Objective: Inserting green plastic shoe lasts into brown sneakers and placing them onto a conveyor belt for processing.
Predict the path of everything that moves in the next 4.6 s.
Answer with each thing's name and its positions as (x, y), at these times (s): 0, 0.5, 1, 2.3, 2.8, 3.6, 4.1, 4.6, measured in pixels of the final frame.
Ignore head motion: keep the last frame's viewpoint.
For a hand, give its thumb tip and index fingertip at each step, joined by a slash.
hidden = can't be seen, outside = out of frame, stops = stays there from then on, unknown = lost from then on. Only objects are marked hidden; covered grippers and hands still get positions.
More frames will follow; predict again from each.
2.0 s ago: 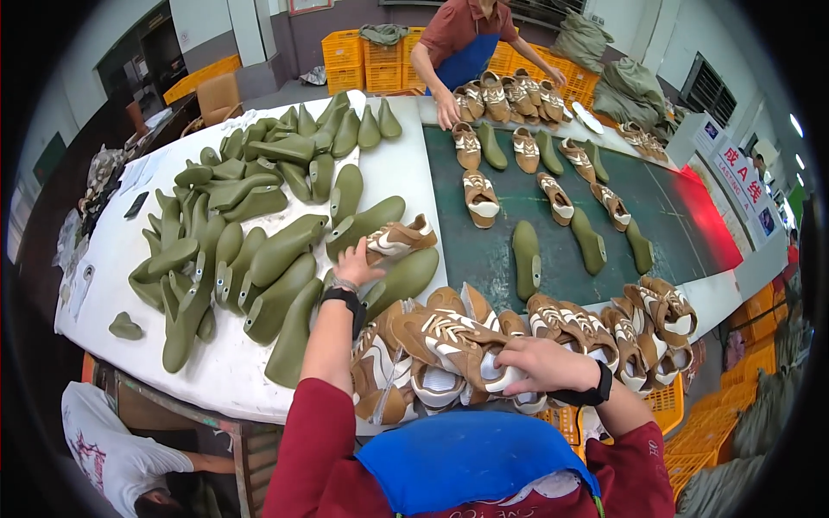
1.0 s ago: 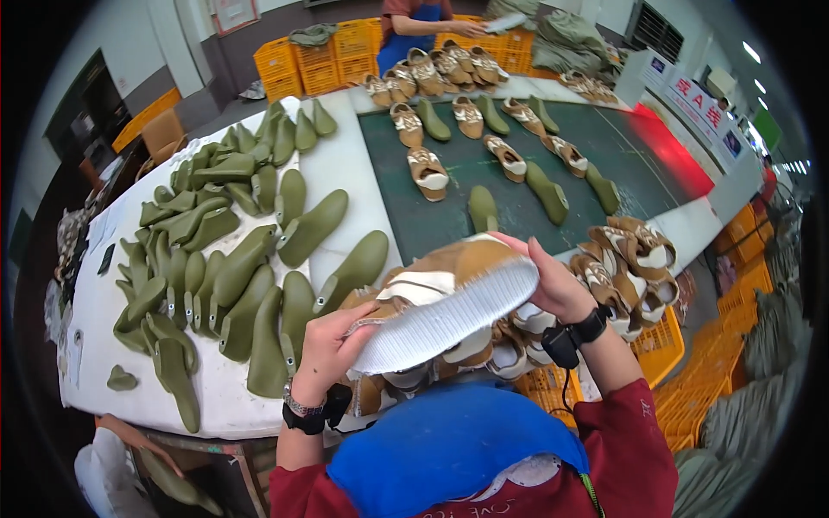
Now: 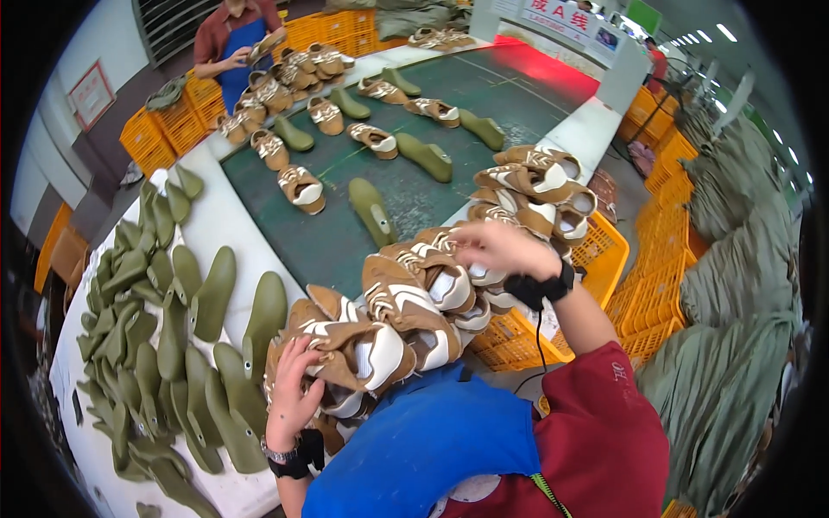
brown sneaker with white stripes: (352, 356) (361, 347) (362, 347) (338, 354) (332, 353) (338, 351) (345, 350) (356, 339)
brown sneaker with white stripes: (521, 179) (531, 157) (503, 232) stops
green plastic shoe last: (266, 321) (266, 321) (266, 321) (266, 321) (269, 310) (303, 237) (325, 237) (325, 237)
left hand: (319, 383)/(319, 354) (321, 379)/(321, 350) (318, 379)/(319, 353) (338, 378)/(331, 350) (349, 386)/(339, 359) (343, 387)/(336, 359) (352, 386)/(333, 355) (332, 375)/(317, 345)
right hand: (469, 253)/(456, 235) (552, 181)/(556, 170) (529, 260)/(525, 249) (293, 213)/(276, 200) (278, 335)/(269, 338) (321, 252)/(305, 235) (307, 305)/(313, 297) (375, 385)/(366, 370)

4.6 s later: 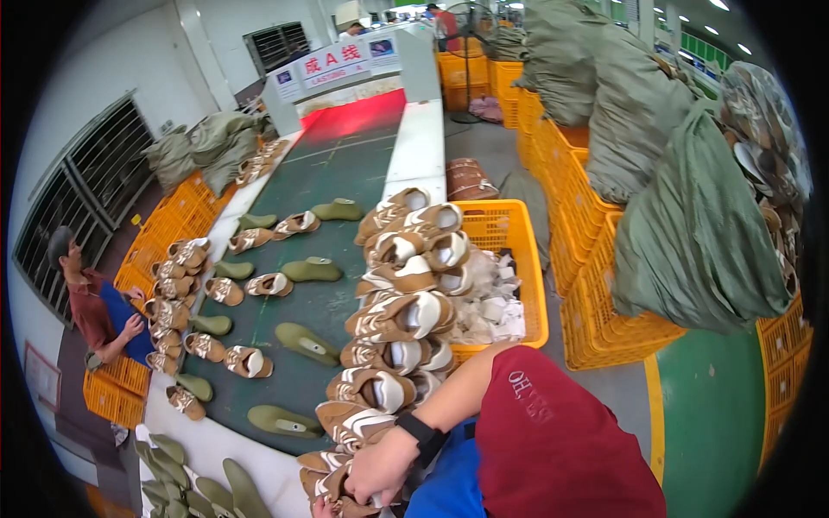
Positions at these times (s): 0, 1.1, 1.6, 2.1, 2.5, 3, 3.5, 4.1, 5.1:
brown sneaker with white stripes: (345, 484) (359, 438) outside outside (343, 458) (241, 414) (242, 402) stops
green plastic shoe last: outside outside outside outside outside outside outside outside (275, 506)
left hand: (360, 511)/(329, 501) outside outside outside (323, 515)/(304, 502) (384, 491)/(350, 482) (391, 494)/(356, 486) outside outside
right hand: (385, 503)/(373, 497) (411, 452)/(398, 456) (418, 479)/(396, 470) (416, 510)/(394, 496) (388, 450)/(363, 439) (235, 422)/(232, 414) (268, 435)/(260, 434) (405, 467)/(372, 481) (401, 479)/(369, 485)

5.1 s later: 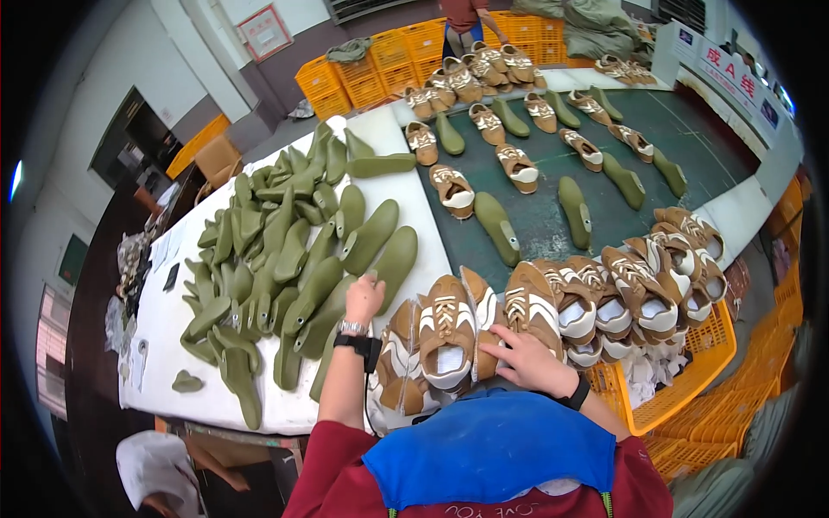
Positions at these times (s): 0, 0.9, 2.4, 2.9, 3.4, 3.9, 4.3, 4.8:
brown sneaker with white stripes: (447, 333) (447, 333) (480, 320) (479, 332) (479, 328) (476, 329) stops
left hand: (386, 286)/(377, 284) (423, 339)/(430, 312) (470, 348)/(473, 308) (468, 346)/(475, 310) (454, 344)/(464, 315) (454, 349)/(462, 320) (456, 350)/(464, 323) (455, 355)/(462, 327)
right hand: (503, 372)/(486, 347) (507, 345)/(509, 316) (485, 341)/(486, 324) (491, 337)/(488, 316) (489, 342)/(486, 320) stops

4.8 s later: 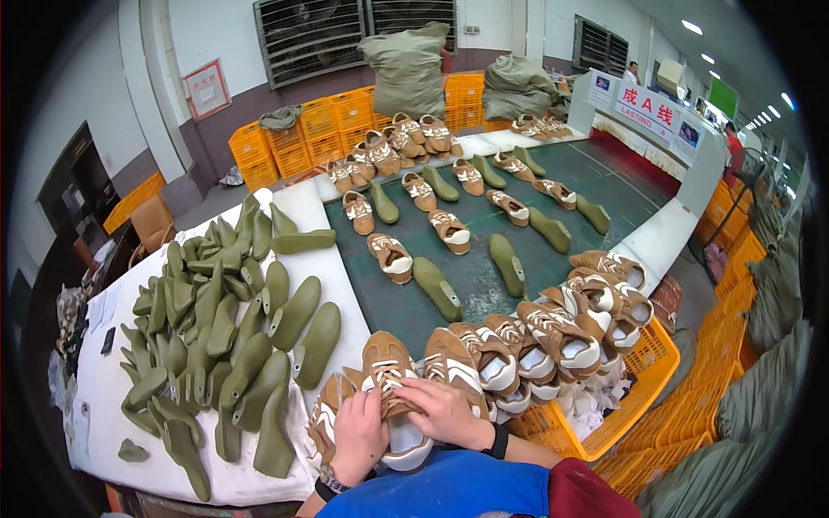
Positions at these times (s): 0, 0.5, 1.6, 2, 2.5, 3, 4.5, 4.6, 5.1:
brown sneaker with white stripes: (394, 398) (345, 417) (378, 393) (374, 403) (363, 395) (368, 379) stops
green plastic shoe last: (316, 344) (316, 344) (316, 344) (316, 344) (316, 344) (316, 344) (335, 333) (336, 323) (381, 298)
left hand: (379, 419)/(380, 394) (337, 439)/(327, 417) (279, 471)/(257, 476) (261, 478)/(275, 489) (261, 480)/(275, 494) (266, 481)/(278, 495) (261, 485)/(276, 497) stops
right hand: (411, 410)/(399, 390) (379, 466)/(367, 446) (389, 432)/(393, 411) (385, 439)/(390, 418) (373, 440)/(381, 424) (408, 366)/(396, 351) (324, 362)/(324, 357) (336, 347)/(334, 345) (394, 316)/(390, 314)

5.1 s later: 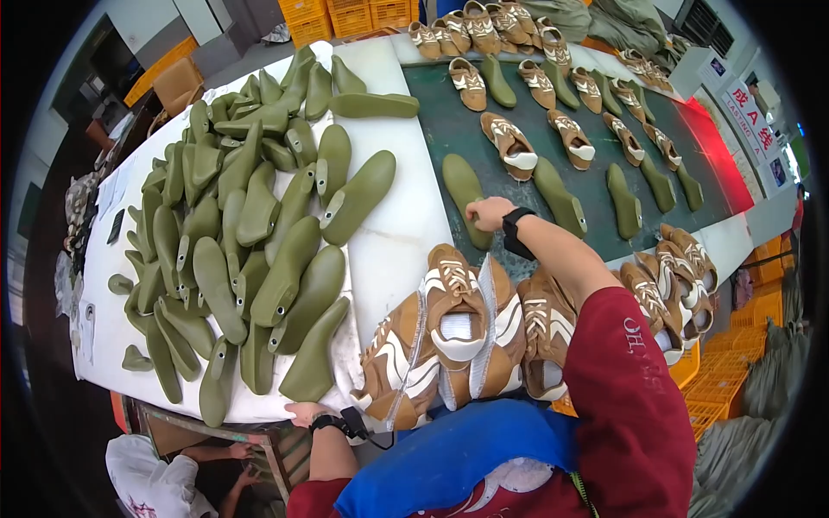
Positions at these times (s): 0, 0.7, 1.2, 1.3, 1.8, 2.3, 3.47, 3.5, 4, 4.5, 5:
brown sneaker with white stripes: (455, 303) (455, 303) (455, 303) (454, 307) (519, 205) (501, 361) (502, 342) (495, 337) (488, 351) (483, 353) (497, 344)
green plastic shoe last: (466, 198) (465, 207) (495, 220) stops
left hand: (285, 409)/(297, 416) (283, 408)/(296, 415) (285, 404)/(297, 412) (283, 405)/(297, 412) (281, 403)/(295, 412) (272, 368)/(282, 380) (339, 395)/(325, 403) (346, 393)/(330, 401) (420, 433)/(397, 418) (417, 434)/(398, 419) (405, 409)/(375, 382)
right hand: (477, 224)/(471, 219) (479, 238)/(471, 235) (463, 296)/(447, 285) (456, 344)/(439, 327) (601, 211)/(579, 215) (517, 396)/(523, 373) (525, 367)/(528, 353) (524, 365)/(528, 350) (520, 354)/(526, 345) (518, 355)/(525, 347) (517, 369)/(524, 354)

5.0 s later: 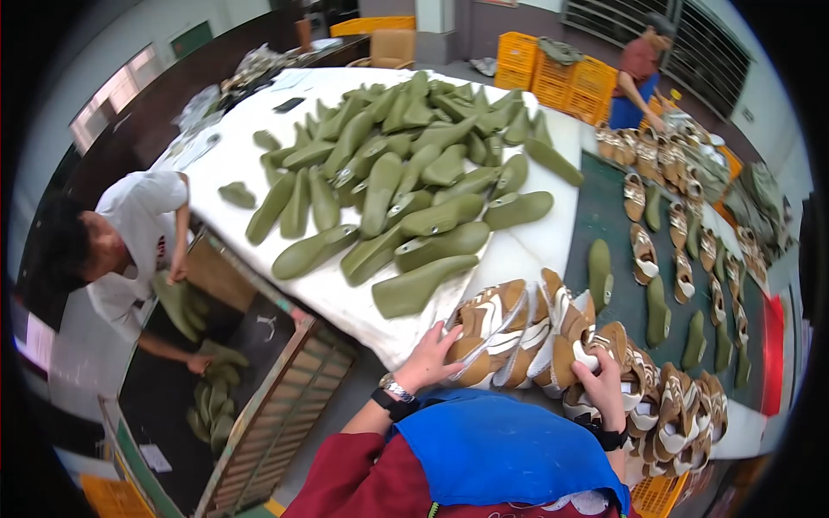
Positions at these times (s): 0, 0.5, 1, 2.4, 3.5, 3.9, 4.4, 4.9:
brown sneaker with white stripes: (571, 339) (585, 339) (573, 329) (621, 324) (593, 232) stops
green plastic shoe last: (600, 275) (600, 275) (600, 275) (600, 275) (605, 280) (609, 284) (620, 281) (620, 281)
green plastic shoe last: (421, 285) (421, 285) (438, 276) (476, 275) (475, 276) (476, 275) (477, 274) (495, 260)
left hand: (459, 365)/(457, 326) (415, 317)/(406, 272) (425, 314)/(412, 274) (466, 317)/(462, 292) (465, 324)/(463, 305) unknown
right hand: (575, 366)/(583, 360) (571, 369)/(580, 365) (564, 365)/(572, 360) (624, 365)/(629, 360) (600, 267)/(606, 251) (609, 303)/(619, 289) (589, 285)/(587, 271) (542, 359)/(545, 342)

